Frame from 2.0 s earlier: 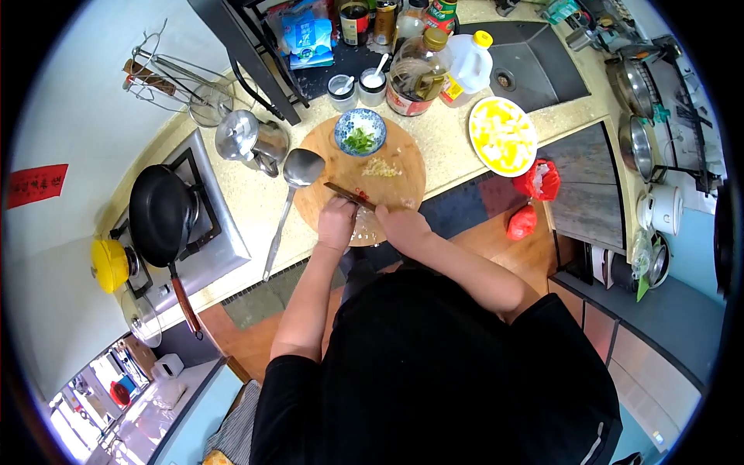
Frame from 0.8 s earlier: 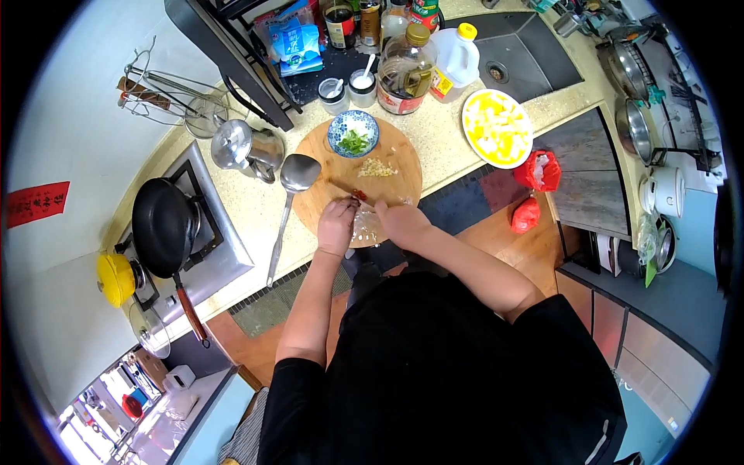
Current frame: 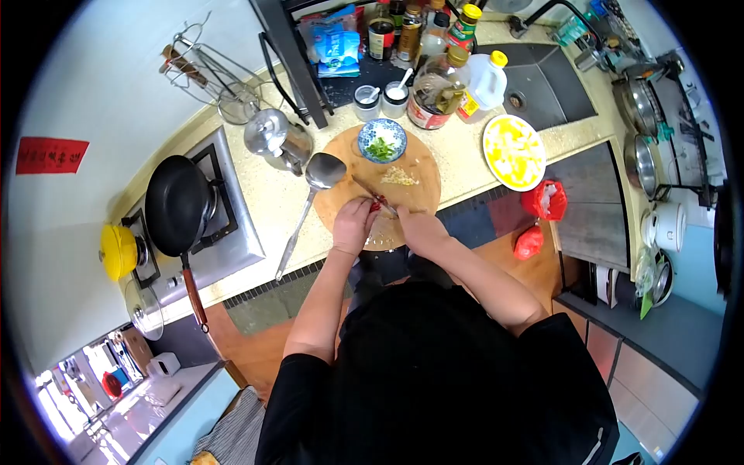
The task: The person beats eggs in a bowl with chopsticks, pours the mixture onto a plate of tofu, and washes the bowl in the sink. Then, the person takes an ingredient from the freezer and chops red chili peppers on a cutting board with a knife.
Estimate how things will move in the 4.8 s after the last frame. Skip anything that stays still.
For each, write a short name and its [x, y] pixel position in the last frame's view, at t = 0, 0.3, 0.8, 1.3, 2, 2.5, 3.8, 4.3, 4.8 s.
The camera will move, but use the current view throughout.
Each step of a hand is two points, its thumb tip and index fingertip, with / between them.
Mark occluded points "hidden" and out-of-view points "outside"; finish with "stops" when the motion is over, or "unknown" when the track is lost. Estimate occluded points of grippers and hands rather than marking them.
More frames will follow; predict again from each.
kitchen cleaver: [374, 195] [377, 199] [381, 201] [384, 209] [381, 207] [374, 204] stops
red chili peppers: [378, 202] [364, 209] [364, 209] [364, 209] [380, 203] stops
left hand: [376, 212]/[372, 202] [337, 253]/[339, 253] [186, 286]/[174, 276] [173, 287]/[169, 283] [376, 218]/[376, 208] [370, 216]/[370, 215] [372, 212]/[373, 211] stops
right hand: [407, 225]/[406, 216] [409, 225]/[408, 213] [403, 232]/[408, 224] [410, 246]/[410, 234] [409, 239]/[409, 231] [405, 238]/[405, 230] stops

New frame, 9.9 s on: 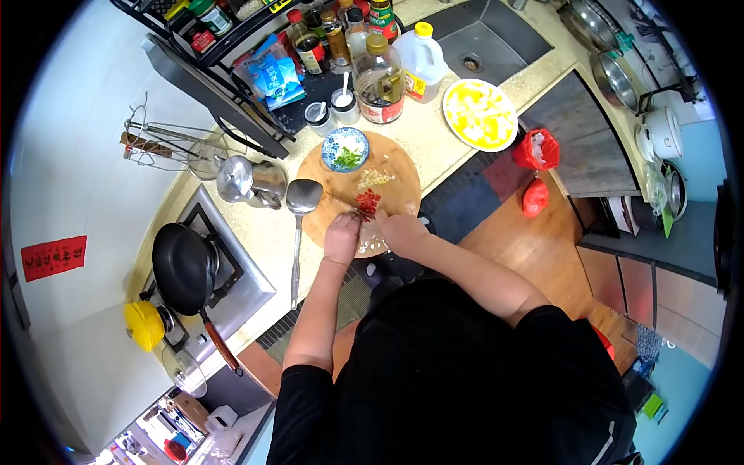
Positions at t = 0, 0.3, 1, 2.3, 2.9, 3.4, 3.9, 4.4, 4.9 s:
kitchen cleaver: [353, 207] [354, 212] [356, 210] [347, 197] [353, 205] [364, 224] [364, 221] [362, 217] [361, 205]
left hand: [357, 227]/[361, 218] [358, 229]/[361, 220] [356, 229]/[359, 220] [361, 236]/[358, 231] [352, 222]/[347, 207] [352, 231]/[353, 226] [351, 231]/[353, 227] [351, 227]/[352, 225] [351, 222]/[352, 219]
right hand: [389, 232]/[387, 222] [387, 235]/[386, 226] [390, 233]/[388, 224] [390, 202]/[387, 196] [392, 211]/[388, 206] [399, 229]/[398, 224] [396, 224]/[396, 220] [395, 218]/[394, 214] [393, 212]/[391, 206]

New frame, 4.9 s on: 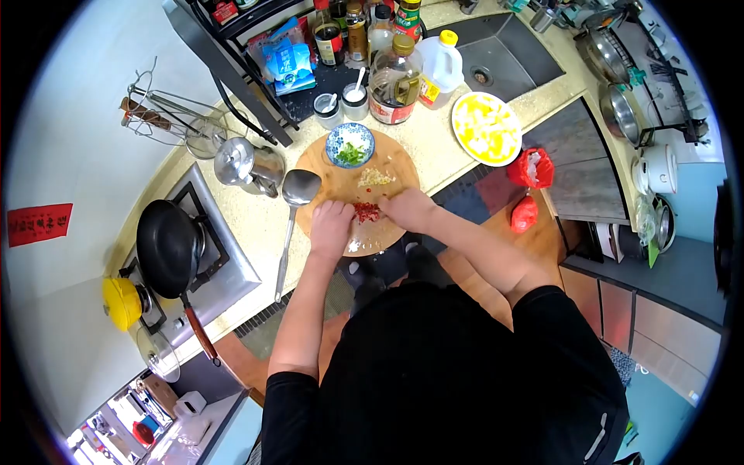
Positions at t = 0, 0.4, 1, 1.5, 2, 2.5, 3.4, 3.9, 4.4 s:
right hand: [391, 214]/[389, 207] [387, 213]/[387, 204] [388, 204]/[384, 195] [388, 211]/[386, 206] [391, 220]/[390, 216] [393, 218]/[390, 212] [393, 213]/[392, 208] [392, 221]/[390, 214] [386, 227]/[387, 224]

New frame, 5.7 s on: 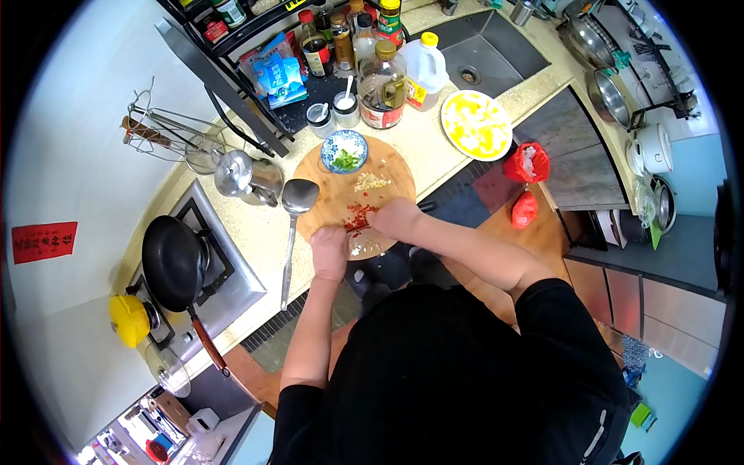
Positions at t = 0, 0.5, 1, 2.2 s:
kitchen cleaver: [355, 228] [352, 215] [351, 206] [362, 208]
left hand: [347, 239]/[346, 235] [348, 225]/[343, 225] [347, 215]/[341, 220] [351, 216]/[348, 218]
right hand: [383, 226]/[385, 223] [381, 215]/[381, 210] [377, 215]/[376, 202] [391, 212]/[388, 205]

